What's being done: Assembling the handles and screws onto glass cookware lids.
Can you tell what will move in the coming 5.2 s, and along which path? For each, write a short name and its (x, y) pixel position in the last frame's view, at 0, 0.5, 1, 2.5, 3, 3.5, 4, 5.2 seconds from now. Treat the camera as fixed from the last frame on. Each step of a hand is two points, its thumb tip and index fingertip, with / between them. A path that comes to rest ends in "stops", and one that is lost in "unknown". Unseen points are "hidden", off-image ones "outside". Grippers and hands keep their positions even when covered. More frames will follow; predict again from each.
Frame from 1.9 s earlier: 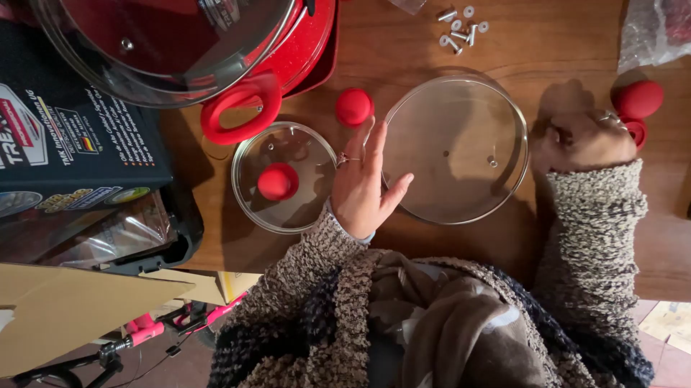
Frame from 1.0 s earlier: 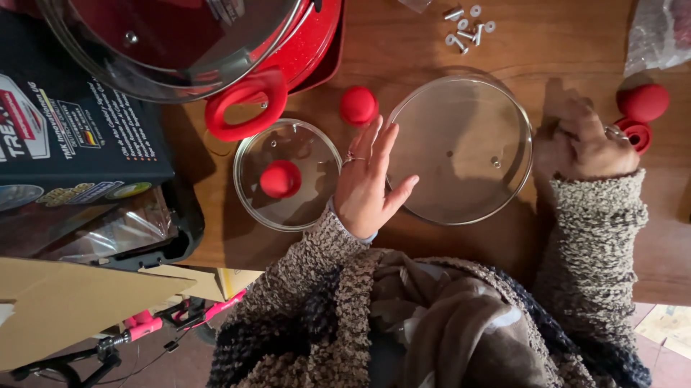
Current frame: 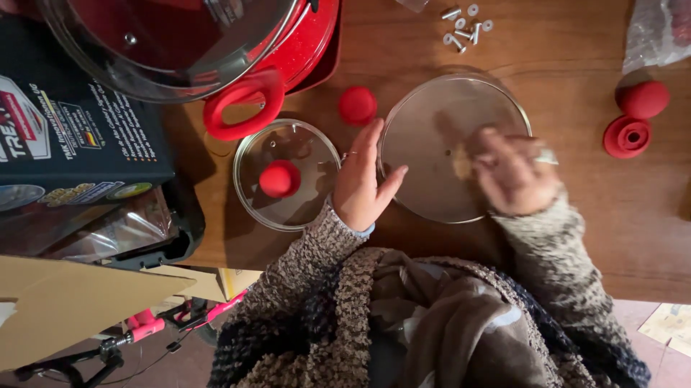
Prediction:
large glass lid: (456, 149) (454, 148) (456, 148) (487, 209) (491, 216) stops
red lid knob: (357, 105) (357, 105) (357, 105) (357, 105) (357, 105) (365, 108) (370, 110) (383, 160)
left hand: (403, 169)/(378, 120) (400, 164)/(386, 125) (400, 165)/(390, 122) (415, 279)/(423, 224) (378, 136)/(373, 89) (367, 127)/(370, 80) (374, 127)/(373, 86) (383, 178)/(387, 131)
right hand: (487, 160)/(490, 130) (459, 159)/(461, 126) (465, 158)/(479, 122) (493, 177)/(604, 193) (520, 199)/(579, 215) (563, 216)/(583, 210) (515, 187)/(584, 205) (477, 185)/(590, 208)

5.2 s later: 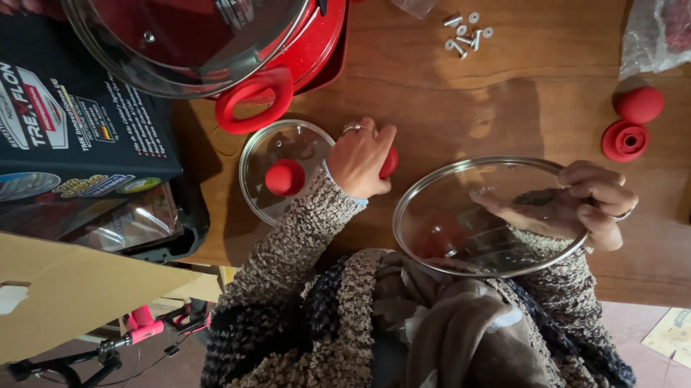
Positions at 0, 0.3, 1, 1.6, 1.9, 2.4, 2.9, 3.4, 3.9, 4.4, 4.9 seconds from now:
large glass lid: (490, 216) (492, 215) (490, 217) (478, 212) (477, 207) (456, 182) (453, 197) (452, 198) (457, 167) stops
red lid knob: (385, 162) (396, 164) (428, 152) (466, 169) (466, 171) (450, 171) (441, 195) (440, 200) (449, 172) stops
left hand: (382, 181)/(388, 134) (388, 184)/(395, 143) (432, 175)/(430, 129) (462, 200)/(474, 146) (460, 198)/(477, 150) (433, 164)/(449, 157) (433, 179)/(453, 177) (435, 184)/(449, 181) (434, 156)/(455, 152) (433, 144)/(453, 138) (435, 155)/(457, 172)
right hand: (476, 189)/(585, 212) (483, 189)/(589, 206) (481, 187)/(586, 216) (468, 182)/(569, 207) (480, 185)/(562, 188) (451, 182)/(530, 127) (451, 197)/(521, 145) (451, 196)/(523, 144) (457, 173)/(526, 106) (456, 177)/(521, 107) (458, 175)/(523, 102)

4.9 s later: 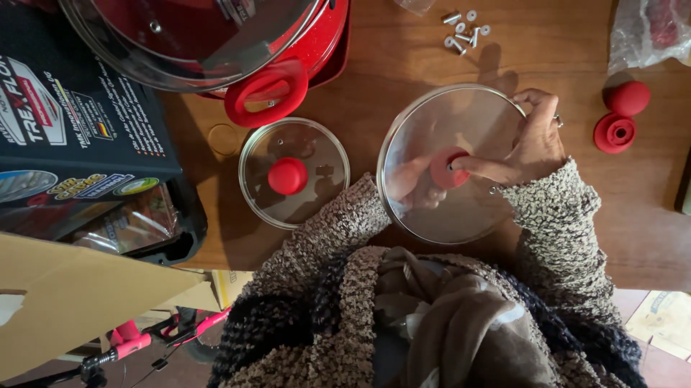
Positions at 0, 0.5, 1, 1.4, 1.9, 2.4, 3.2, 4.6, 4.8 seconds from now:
large glass lid: (455, 165) (452, 165) (453, 162) (451, 162) (447, 162) (453, 160) (448, 153) (448, 149) (449, 145)
red lid knob: (450, 168) (447, 168) (447, 165) (445, 165) (440, 161) (446, 160) (441, 156) (436, 151) (433, 149)
silver screw: (475, 37) (475, 37) (475, 37) (489, 40) (507, 45) (450, 177) (426, 162) hidden hidden
left hand: (435, 151)/(456, 168) (435, 152)/(455, 165) (433, 149)/(452, 166) (430, 147)/(455, 157) (425, 145)/(448, 158) (430, 145)/(456, 156) (427, 141)/(447, 153) (418, 136)/(448, 150) (423, 139)/(447, 139)
right hand: (459, 169)/(523, 95) (500, 138)/(534, 100) (559, 69)/(564, 62) (480, 48)/(478, 18) (518, 50)/(528, 46) (466, 180)/(463, 156) (460, 166)/(445, 150) (464, 166)/(444, 149) (456, 159)/(443, 143)

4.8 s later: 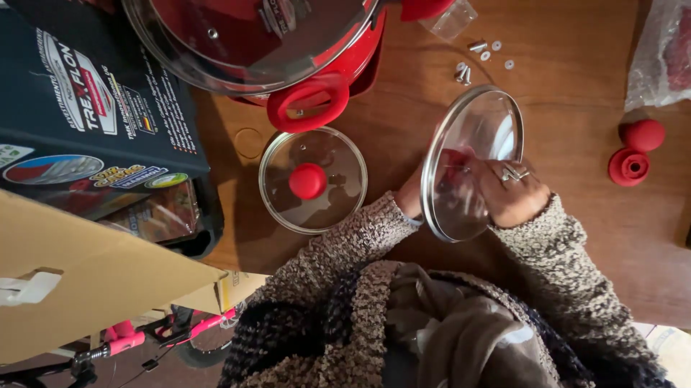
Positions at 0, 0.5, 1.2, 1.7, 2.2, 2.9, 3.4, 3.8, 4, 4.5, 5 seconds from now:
large glass lid: (472, 164) (470, 167) (475, 174) (498, 184) (524, 197) (534, 203) (530, 202) (529, 205) (523, 206) (520, 202) (523, 199)
red lid knob: (453, 167) (451, 171) (457, 175) (466, 180) (480, 194) (490, 200) (486, 198) (485, 198) (481, 197) stops
left hand: (445, 156)/(467, 158) (445, 167)/(452, 143) (459, 195)/(464, 168) (456, 192)/(469, 152) (472, 223)/(480, 170) (480, 228)/(493, 178) (474, 226)/(488, 176) (470, 224)/(485, 174) (465, 223)/(480, 174) stops
right hand: (480, 177)/(471, 160) (484, 177)/(483, 164) (474, 184)/(477, 168) (486, 196)/(494, 181) (499, 204)/(504, 190) (513, 199)/(507, 192) (493, 206)/(516, 194) (499, 208)/(508, 197) (496, 210)/(497, 195) (487, 205)/(489, 187) (495, 195)/(489, 185)

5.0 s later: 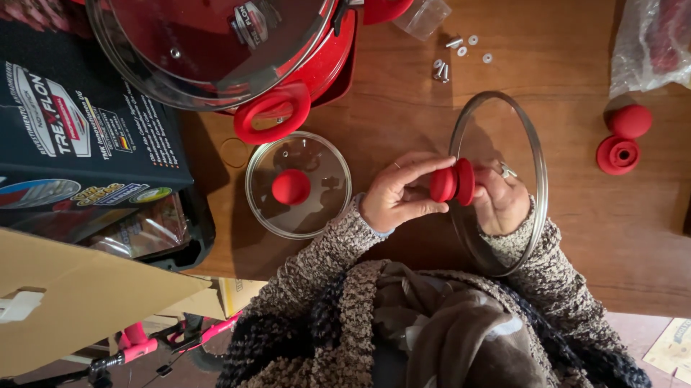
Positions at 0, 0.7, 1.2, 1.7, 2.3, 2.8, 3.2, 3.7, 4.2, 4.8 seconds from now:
left hand: (441, 213)/(449, 161) (438, 207)/(444, 154) (438, 210)/(441, 158) (437, 217)/(445, 167) (441, 215)/(441, 164) (440, 215)/(437, 166) (445, 217)/(441, 167) (446, 220)/(442, 168) (444, 222)/(450, 176) (438, 210)/(442, 163)
right hand: (471, 183)/(466, 173) (466, 186)/(462, 177) (464, 186)/(463, 176) (469, 190)/(463, 177) (470, 191)/(459, 175) (462, 188)/(462, 178) (466, 187)/(460, 176) (472, 190)/(463, 176) (474, 187)/(463, 177) (450, 195)/(458, 184)

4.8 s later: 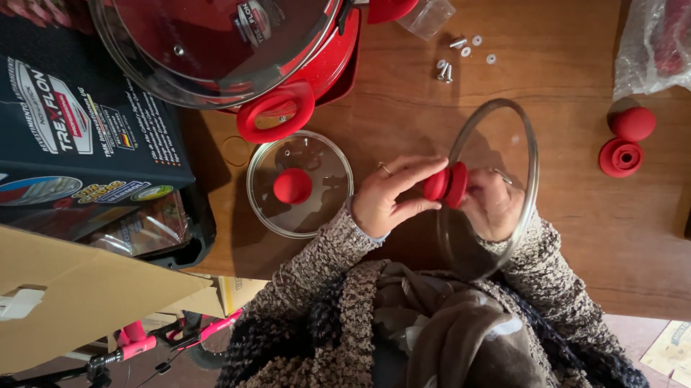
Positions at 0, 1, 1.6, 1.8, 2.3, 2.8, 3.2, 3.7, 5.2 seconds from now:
large glass lid: (488, 190) (481, 182) (471, 181) (470, 181) (470, 183) (469, 178) (470, 181) (473, 183) (476, 186)
red lid knob: (445, 183) (441, 171) (435, 171) (435, 171) (436, 173) (433, 169) (434, 172) (438, 173) (439, 176)
left hand: (438, 209)/(443, 162) (426, 188)/(432, 148) (426, 191)/(426, 157) (424, 191)/(425, 156) (424, 193)/(426, 157) (421, 189)/(422, 153) (423, 191)/(424, 156) (427, 192)/(429, 155) (429, 196)/(430, 160)
right hand: (450, 195)/(459, 184) (457, 180)/(455, 167) (465, 190)/(443, 171) (452, 188)/(450, 173) (455, 191)/(447, 176) (449, 198)/(443, 189) (453, 198)/(445, 180) (455, 195)/(449, 178) (456, 192)/(460, 190)

